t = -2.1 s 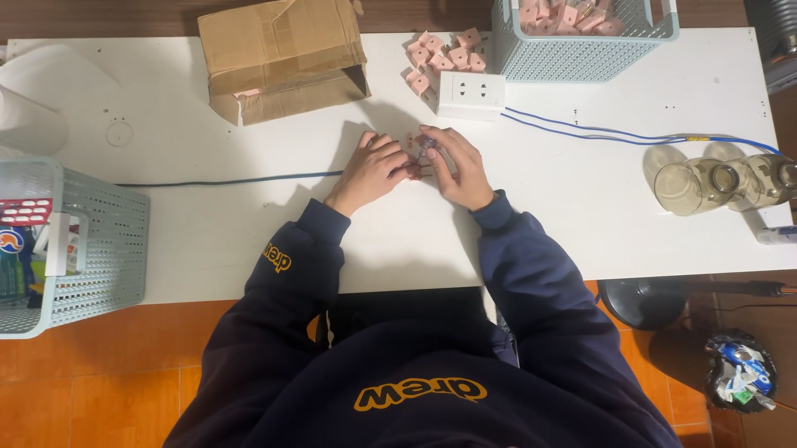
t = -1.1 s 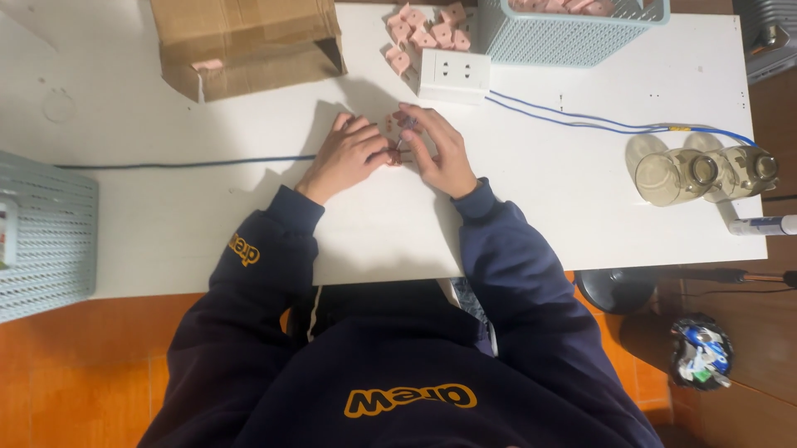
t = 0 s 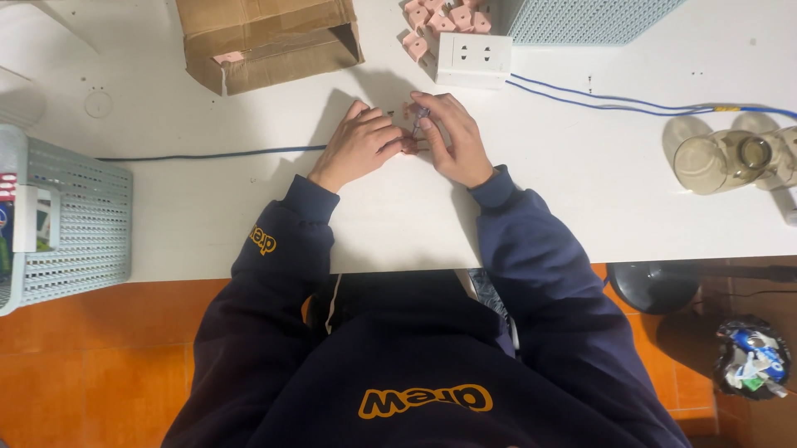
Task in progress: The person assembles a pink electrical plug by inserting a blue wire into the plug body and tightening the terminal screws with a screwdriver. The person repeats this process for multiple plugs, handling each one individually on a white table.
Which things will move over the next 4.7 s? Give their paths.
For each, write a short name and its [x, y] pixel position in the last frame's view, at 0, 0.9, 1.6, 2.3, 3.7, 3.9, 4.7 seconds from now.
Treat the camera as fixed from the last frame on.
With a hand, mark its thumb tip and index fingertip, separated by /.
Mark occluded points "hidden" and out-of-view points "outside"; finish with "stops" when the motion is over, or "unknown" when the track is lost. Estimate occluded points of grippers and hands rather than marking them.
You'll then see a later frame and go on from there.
right hand: [424, 118]/[412, 94] [422, 120]/[411, 96] [414, 125]/[411, 102] [418, 120]/[416, 100] [422, 127]/[421, 113] [426, 125]/[420, 115] [419, 127]/[414, 106]

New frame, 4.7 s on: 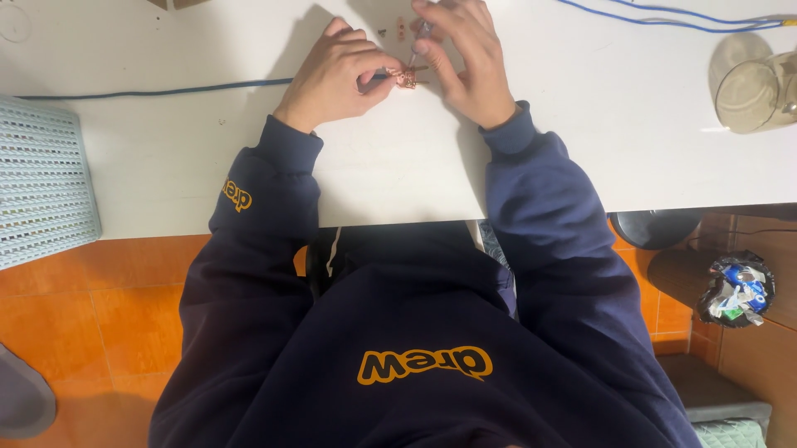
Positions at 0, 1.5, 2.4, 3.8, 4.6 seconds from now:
clear-handled tester screwdriver: [422, 32] hidden [462, 29] stops

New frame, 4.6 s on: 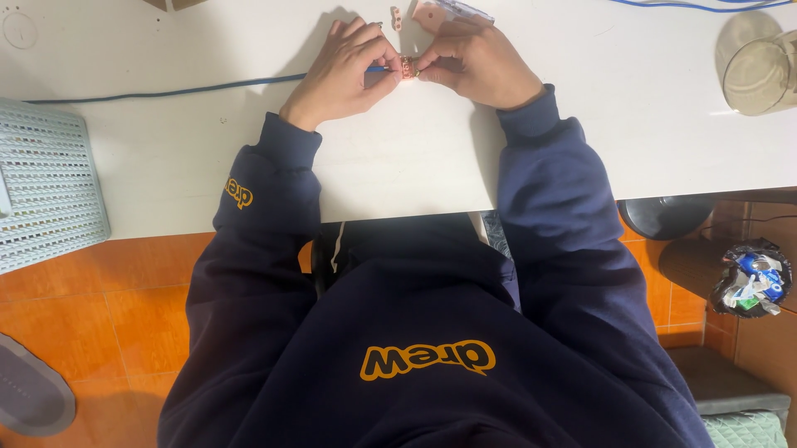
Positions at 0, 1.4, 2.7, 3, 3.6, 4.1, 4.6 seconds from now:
clear-handled tester screwdriver: [461, 9] [461, 9] [461, 9] [461, 9] [461, 9] [458, 2] outside
left hand: [398, 72]/[393, 76] [397, 66]/[390, 70] [404, 68]/[396, 71] [403, 71]/[398, 74] [401, 72]/[401, 72] [410, 73]/[408, 67] [415, 67]/[409, 65]
right hand: [415, 75]/[420, 71] [413, 65]/[408, 63] [415, 72]/[415, 74] [414, 78]/[414, 75] [414, 74]/[413, 73] [467, 10]/[481, 2] outside

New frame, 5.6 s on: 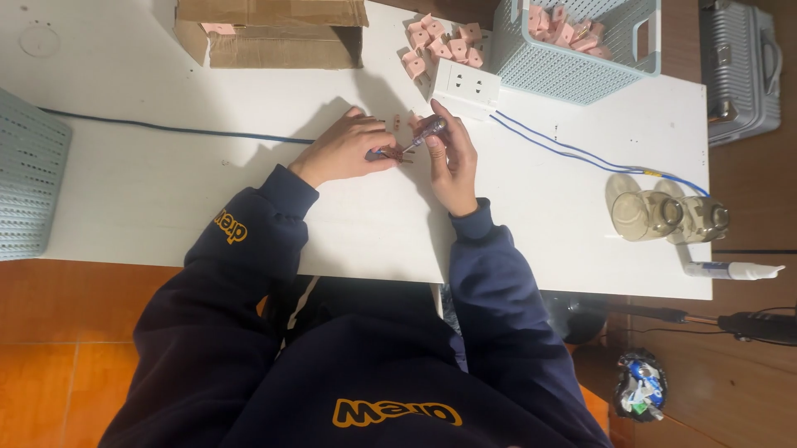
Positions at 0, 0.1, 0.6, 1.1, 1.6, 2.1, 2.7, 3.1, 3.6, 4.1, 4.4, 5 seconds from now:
left hand: [395, 161]/[394, 150] [394, 161]/[393, 150] [395, 161]/[391, 150] [392, 159]/[388, 151] [393, 162]/[383, 153] [393, 161]/[382, 152] [391, 168]/[381, 159] stops
right hand: [433, 135]/[437, 102] [434, 134]/[438, 100] [426, 133]/[431, 101] [422, 135]/[428, 105] [418, 136]/[425, 107] [422, 134]/[427, 106] [431, 140]/[433, 113] [426, 144]/[420, 126] [417, 143]/[421, 116] [408, 144]/[410, 126] [409, 143]/[408, 121] [411, 141]/[408, 118]

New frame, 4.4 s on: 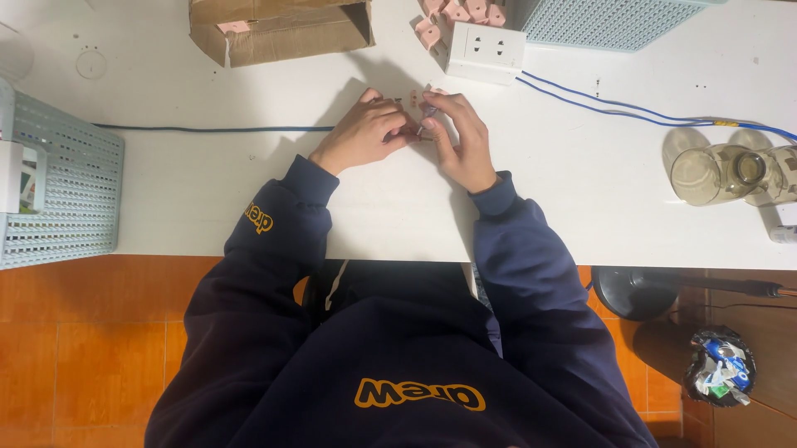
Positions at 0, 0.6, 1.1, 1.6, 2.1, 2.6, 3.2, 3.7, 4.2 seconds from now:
dark blue cable: [249, 129] [248, 127] [249, 128] [248, 128] [249, 127] [249, 127] [249, 127] [251, 131] [263, 138]
right hand: [427, 118]/[423, 94] [429, 115]/[423, 91] [423, 118]/[424, 94] [429, 116]/[422, 93] [423, 119]/[423, 98] [424, 119]/[420, 98] [425, 117]/[424, 97] [437, 122]/[425, 102] [434, 126]/[431, 110]

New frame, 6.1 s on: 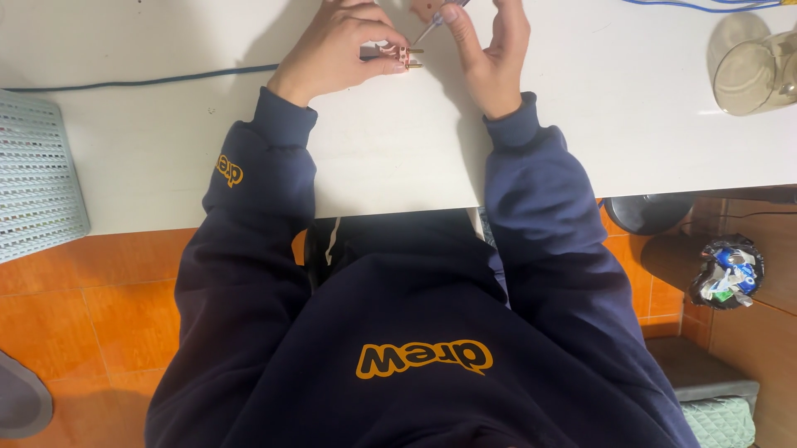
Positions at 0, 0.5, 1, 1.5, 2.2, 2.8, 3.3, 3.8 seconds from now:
clear-handled tester screwdriver: [440, 19] [430, 22] [429, 22] [421, 17] [418, 16] [418, 14] outside [471, 9]
left hand: [405, 67]/[402, 56] [403, 70]/[388, 64] [408, 71]/[394, 63] [408, 64]/[397, 50] [409, 56]/[392, 52] [411, 58]/[391, 49] [406, 70]/[410, 24] [376, 63]/[375, 20]
right hand: [450, 3]/outside [425, 24]/[435, 10] [424, 24]/[428, 1] [426, 18]/outside [413, 22]/outside [414, 22]/outside [453, 8]/outside [437, 9]/[448, 0]

